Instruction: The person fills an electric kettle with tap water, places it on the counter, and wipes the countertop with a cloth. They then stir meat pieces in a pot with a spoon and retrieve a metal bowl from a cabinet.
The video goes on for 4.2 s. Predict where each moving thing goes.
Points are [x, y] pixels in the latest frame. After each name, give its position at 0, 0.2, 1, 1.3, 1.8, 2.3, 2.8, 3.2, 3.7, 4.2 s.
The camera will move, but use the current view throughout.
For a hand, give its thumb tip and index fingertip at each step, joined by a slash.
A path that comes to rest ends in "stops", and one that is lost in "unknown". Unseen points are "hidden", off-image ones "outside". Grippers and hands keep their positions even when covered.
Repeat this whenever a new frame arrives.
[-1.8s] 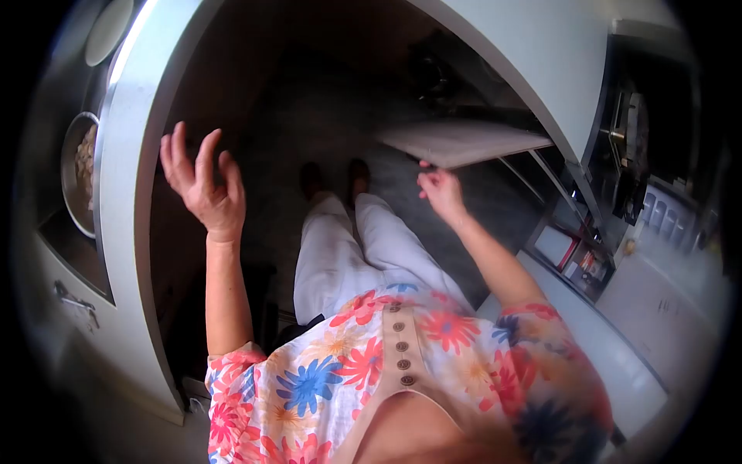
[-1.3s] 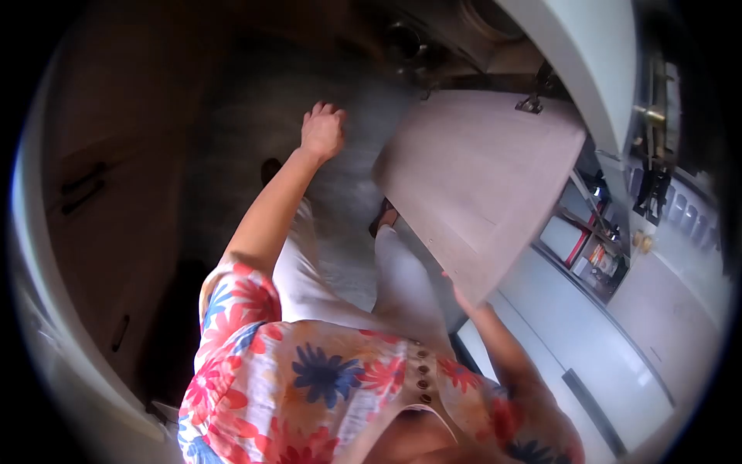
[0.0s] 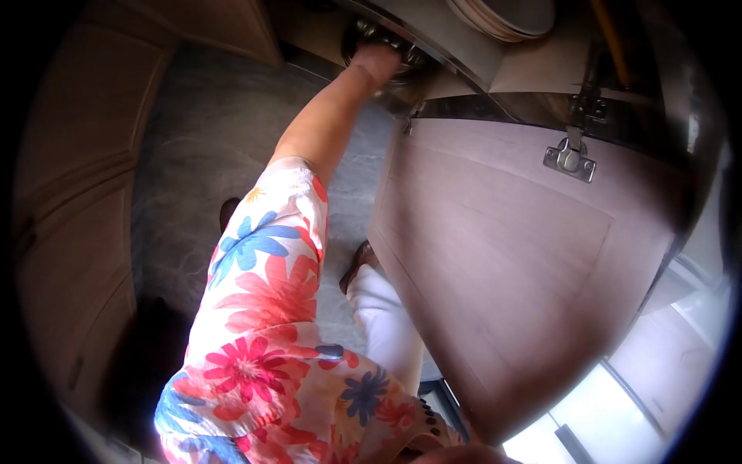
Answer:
wooden cabinet door: [522, 261] [508, 255] [285, 2] [260, 14] [206, 25] [206, 25] hidden hidden hidden hidden
right hand: [435, 361]/[434, 352] [433, 366]/[431, 356] [160, 23]/[194, 18] outside unknown

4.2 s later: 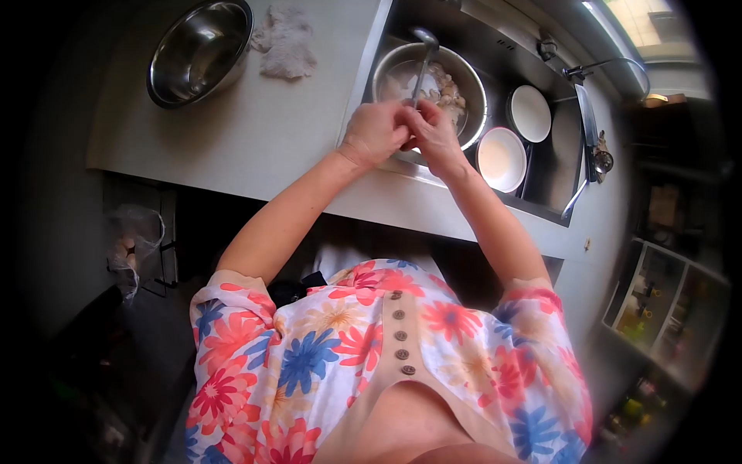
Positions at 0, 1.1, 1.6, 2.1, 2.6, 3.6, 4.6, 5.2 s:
long metal spoon: [422, 70] [446, 78] [454, 118] [412, 100] [441, 107] [454, 97] [450, 95] [462, 117]
left hand: [413, 124]/[407, 115] [319, 58]/[308, 40] stops
right hand: [404, 106]/[396, 107] [458, 86]/[453, 77] [475, 132]/[468, 126] [427, 110]/[419, 105] [464, 118]/[456, 111] [470, 105]/[463, 102] [475, 110]/[468, 103] [487, 133]/[479, 125]

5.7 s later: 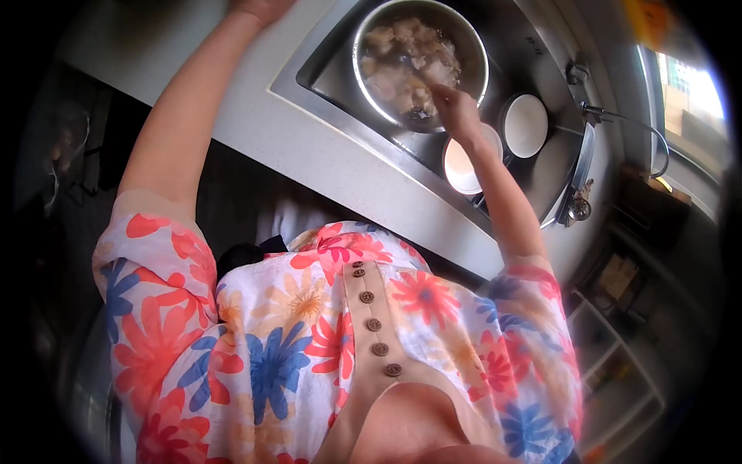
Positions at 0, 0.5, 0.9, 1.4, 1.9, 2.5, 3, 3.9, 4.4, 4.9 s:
long metal spoon: [416, 71] [412, 44] [454, 112] [415, 90] [420, 44] [435, 77] [444, 61] [435, 57] [422, 86] [411, 72]
right hand: [435, 94]/[430, 84] [426, 63]/[421, 56] [476, 132]/[470, 122] [437, 113]/[430, 102] [432, 59]/[427, 53] [451, 98]/[447, 87] [452, 71]/[445, 67] [445, 72]/[441, 64] [441, 107]/[436, 98] [431, 90]/[422, 79]

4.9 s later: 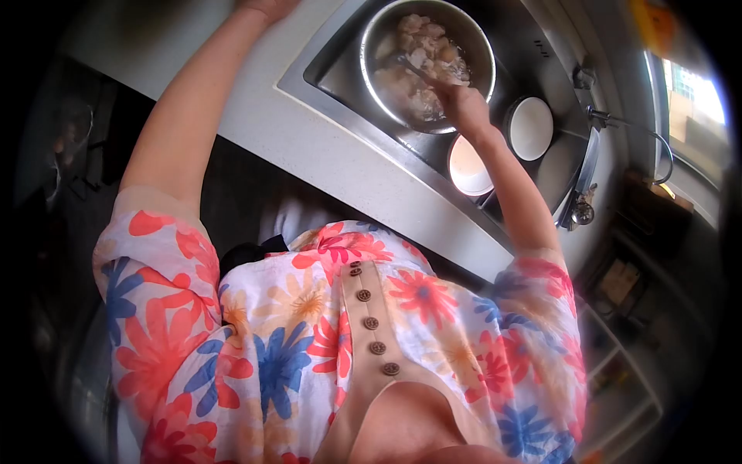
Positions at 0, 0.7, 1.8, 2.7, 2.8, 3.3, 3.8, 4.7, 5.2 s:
long metal spoon: [417, 72] [455, 71] [438, 104] [450, 110] [430, 83] [428, 73] [442, 64] [434, 80] [441, 84]
right hand: [438, 91]/[429, 79] [479, 102]/[473, 90] [454, 122]/[451, 112] [467, 128]/[461, 118] [450, 106]/[445, 96] [445, 91]/[438, 83] [460, 84]/[453, 74] [451, 99]/[449, 92] [461, 104]/[455, 95]

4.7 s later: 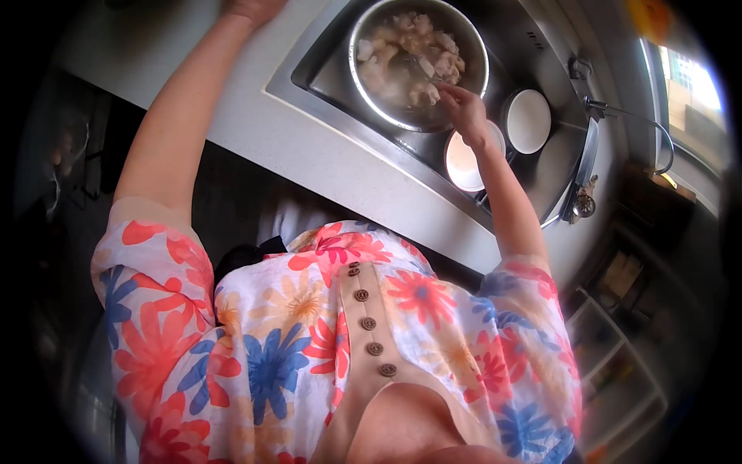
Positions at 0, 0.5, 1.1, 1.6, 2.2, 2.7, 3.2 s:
long metal spoon: [427, 77] [433, 79] [478, 62] [463, 54] [450, 60] [453, 91] [417, 70]
right hand: [444, 95]/[442, 88] [454, 99]/[448, 91] [482, 89]/[482, 74] [470, 70]/[475, 55] [463, 79]/[458, 71] [460, 86]/[454, 87] [425, 97]/[422, 94]

